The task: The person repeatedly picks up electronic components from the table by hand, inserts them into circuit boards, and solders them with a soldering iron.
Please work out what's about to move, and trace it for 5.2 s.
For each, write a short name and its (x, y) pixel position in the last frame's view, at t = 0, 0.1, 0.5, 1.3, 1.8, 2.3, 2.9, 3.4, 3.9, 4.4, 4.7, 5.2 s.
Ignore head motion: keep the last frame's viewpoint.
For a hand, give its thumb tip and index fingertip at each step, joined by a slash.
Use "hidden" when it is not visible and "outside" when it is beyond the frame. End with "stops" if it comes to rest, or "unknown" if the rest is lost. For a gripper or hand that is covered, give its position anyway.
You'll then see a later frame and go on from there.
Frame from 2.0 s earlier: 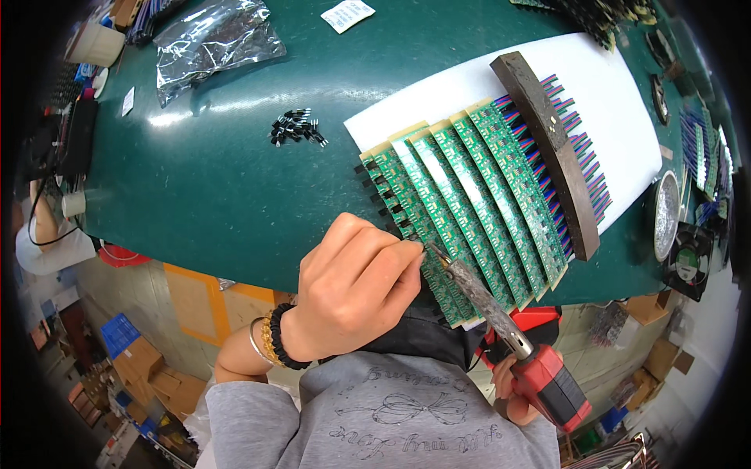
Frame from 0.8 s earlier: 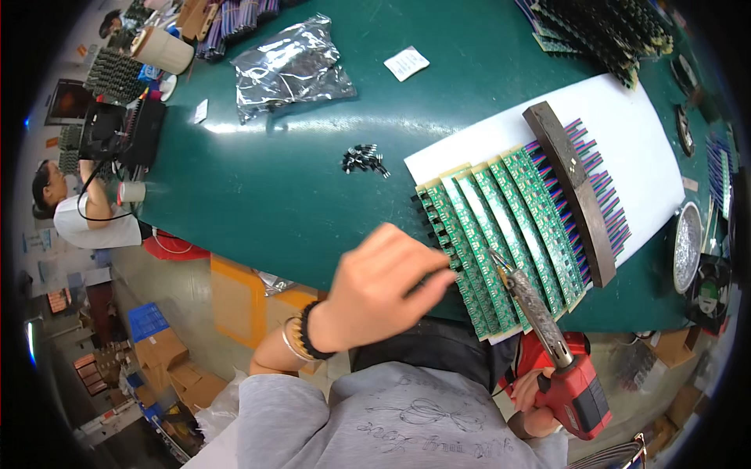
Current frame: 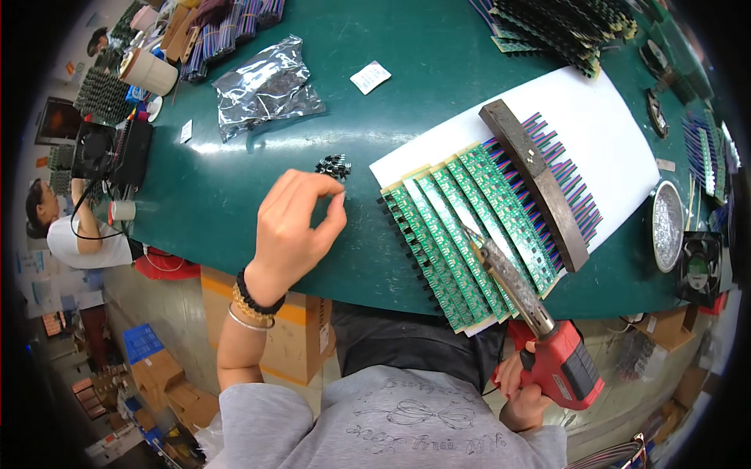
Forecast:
red soldering gun: (554, 345) (557, 336) (549, 318) (578, 364) (549, 396) (549, 402) (548, 399) (616, 398) (662, 318) (644, 321) (640, 320) (591, 328)
small black electronic component: (345, 191) (352, 197) (380, 223) (436, 275) (435, 275) (436, 275) (437, 274) hidden hidden hidden hidden hidden
left hand: (338, 201)/(340, 193) (373, 264)/(379, 254) (455, 382)/(482, 357) (422, 282)/(426, 277) (421, 280)/(425, 274) (422, 279)/(425, 275) (423, 279)/(426, 274) (410, 277)/(417, 272) (395, 258)/(393, 258) (339, 181)/(340, 170) (337, 185)/(336, 174) (339, 213)/(348, 198)
right hand: (527, 400)/(528, 334) (509, 390)/(524, 329) (483, 371)/(500, 334) (518, 429)/(542, 351) (541, 434)/(520, 399) (547, 422)/(519, 414) (543, 429)/(521, 401) (566, 437)/(592, 384) (639, 342)/(646, 312) (618, 363)/(623, 314) (609, 366)/(614, 314) (555, 383)/(565, 313)

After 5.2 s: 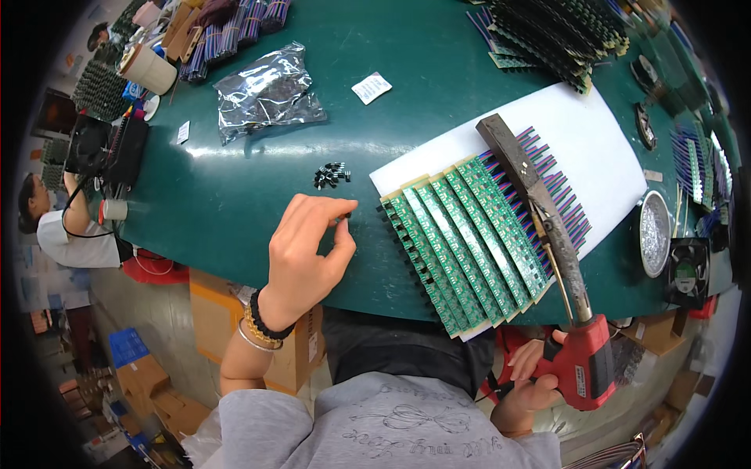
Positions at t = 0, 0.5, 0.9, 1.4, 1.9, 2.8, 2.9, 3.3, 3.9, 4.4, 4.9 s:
red soldering gun: (583, 335) (557, 335) (546, 318) (544, 326) (554, 414) (535, 401) (536, 403) (541, 409) (559, 375) (559, 360) (553, 322)
small black electronic component: (350, 215) hidden hidden hidden (436, 291) (437, 289) (437, 289) (437, 290) hidden hidden hidden
small black electronic component: hidden hidden hidden hidden hidden hidden hidden hidden hidden (359, 183) (394, 234)
left hand: (340, 222)/(350, 208) (445, 360)/(452, 343) (461, 375)/(475, 357) (439, 355)/(454, 338) (422, 297)/(428, 290) (422, 297)/(429, 291) (422, 297)/(430, 291) (423, 296)/(428, 291) (389, 259)/(391, 254) (351, 195)/(358, 184) (457, 371)/(482, 354)
right hand: (549, 387)/(558, 322) (489, 372)/(498, 345) (481, 368)/(501, 325) (486, 380)/(512, 337) (527, 456)/(539, 391) (512, 443)/(516, 408) (516, 437)/(517, 408) (538, 428)/(513, 406) (543, 423)/(534, 364) (534, 408)/(536, 351) (474, 372)/(497, 336)

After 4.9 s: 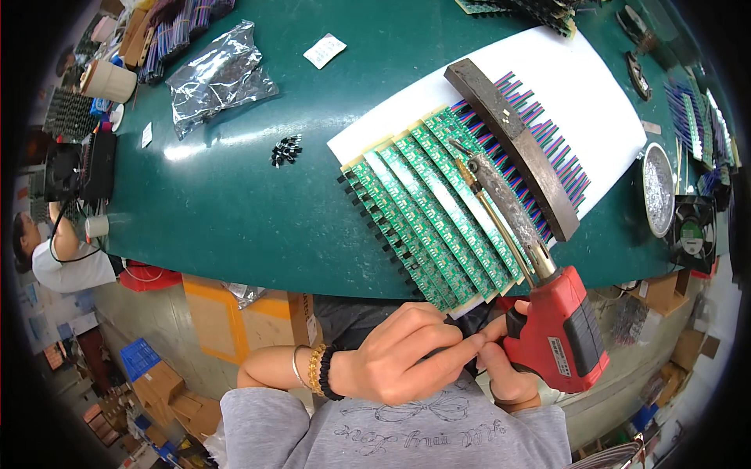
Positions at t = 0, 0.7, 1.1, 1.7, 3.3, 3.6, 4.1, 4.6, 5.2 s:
red soldering gun: (555, 293) (586, 345) (555, 393) (541, 386) (575, 342) (568, 335) (566, 331) (564, 328) (552, 306)
small black electronic component: (362, 207) (423, 277) (425, 275) (426, 274) hidden hidden hidden hidden hidden
left hand: (451, 353)/(475, 336) (408, 284)/(415, 275) (408, 283)/(415, 274) (411, 282)/(415, 275) (327, 208)/(325, 197) (286, 174)/(292, 158) (270, 172)/(274, 153) (284, 172)/(283, 163) (452, 377)/(475, 356)
right hand: (471, 352)/(493, 313) (517, 387)/(525, 347) (537, 434)/(528, 389) (524, 423)/(524, 390) (555, 396)/(542, 330) (550, 389)/(537, 323) (550, 383)/(537, 320) (548, 387)/(534, 322) (477, 359)/(504, 313)

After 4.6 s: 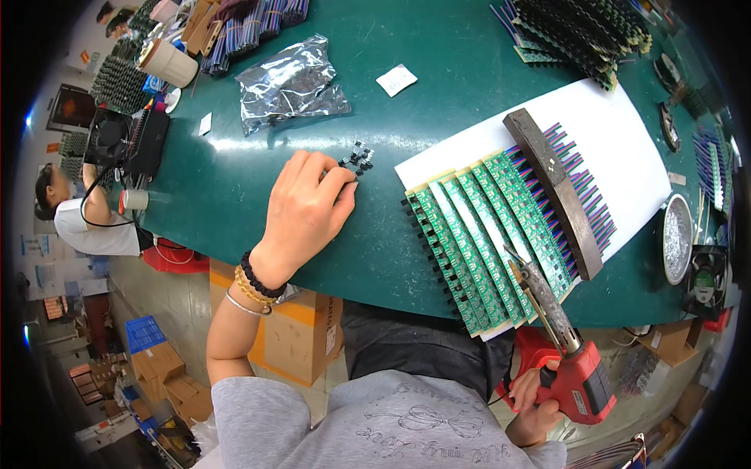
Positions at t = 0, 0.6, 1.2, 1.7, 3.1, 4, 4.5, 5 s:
red soldering gun: (577, 362) (569, 339) (556, 334) (565, 419) (552, 418) (680, 312) (659, 327) (661, 334)
small black electronic component: (356, 179) hidden hidden (466, 307) (467, 305) hidden hidden hidden
left hand: (344, 185)/(345, 178) (473, 393)/(497, 374) (463, 383)/(483, 369) (453, 309)/(458, 305) (451, 308)/(456, 306) (445, 323)/(444, 319) outside outside
right hand: (555, 415)/(550, 354) (495, 382)/(527, 341) (487, 381)/(490, 375) (530, 461)/(538, 406) (542, 466)/(523, 446) (655, 328)/(659, 309) (636, 351)/(640, 316) (635, 372)/(637, 323)

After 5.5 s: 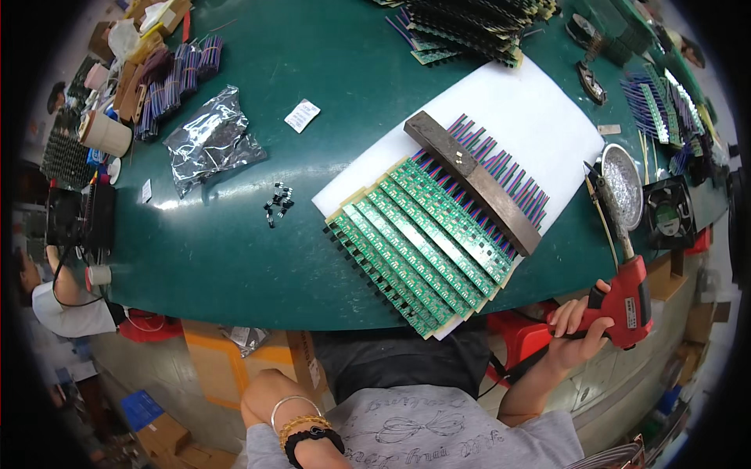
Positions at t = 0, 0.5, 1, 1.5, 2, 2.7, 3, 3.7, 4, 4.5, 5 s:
red soldering gun: (630, 274) (628, 271) (626, 276) (626, 276) (610, 285) (537, 305) (535, 305) (516, 315) (571, 376) (549, 396) (550, 396)
small black electronic component: hidden hidden hidden hidden (285, 210) hidden hidden hidden (422, 320) stops
left hand: outside outside (249, 216)/(237, 193) (273, 219)/(269, 192) (276, 221)/(282, 194) (457, 373)/(466, 359) (446, 380)/(461, 367) (418, 359)/(427, 350) (409, 324)/(411, 318) stops
right hand: (613, 325)/(599, 276) (612, 323)/(595, 276) (611, 321)/(599, 278) (608, 321)/(598, 280) (589, 337)/(576, 288) (464, 361)/(482, 320) (470, 364)/(489, 317) (466, 385)/(481, 331) (519, 441)/(519, 392) (549, 442)/(534, 397) (556, 420)/(530, 407)

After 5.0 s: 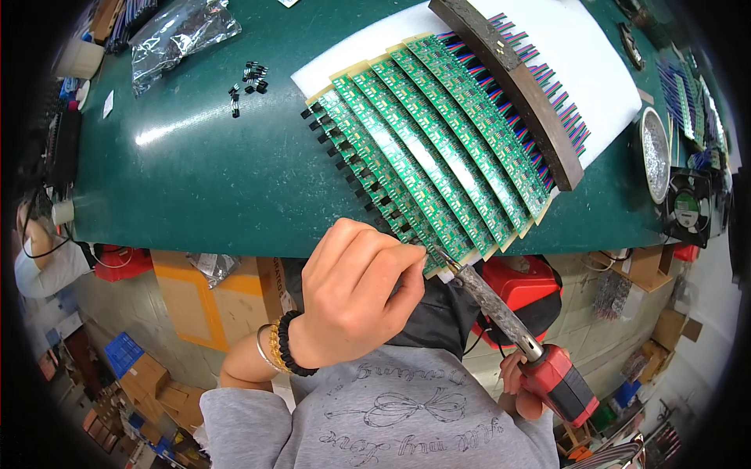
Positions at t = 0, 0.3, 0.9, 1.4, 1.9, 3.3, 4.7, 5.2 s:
red soldering gun: (544, 366) (542, 364) (565, 355) (575, 315) (544, 279) (544, 372) (543, 374) (630, 358)
small black electronic component: hidden hidden hidden (247, 112) (467, 336) (434, 266) (432, 265) hidden
left hand: (405, 259)/(416, 251) (407, 260)/(413, 251) (412, 258)/(417, 254) (241, 126)/(237, 114) (428, 332)/(452, 319) (414, 274)/(423, 264) (415, 272)/(422, 266) (398, 273)/(411, 266)
right hand: (549, 396)/(520, 374) (527, 412)/(536, 369) (546, 410)/(539, 332) (560, 374)/(542, 303) (471, 335)/(484, 309) (539, 414)/(528, 370) (528, 421)/(537, 367) (588, 390)/(607, 334)

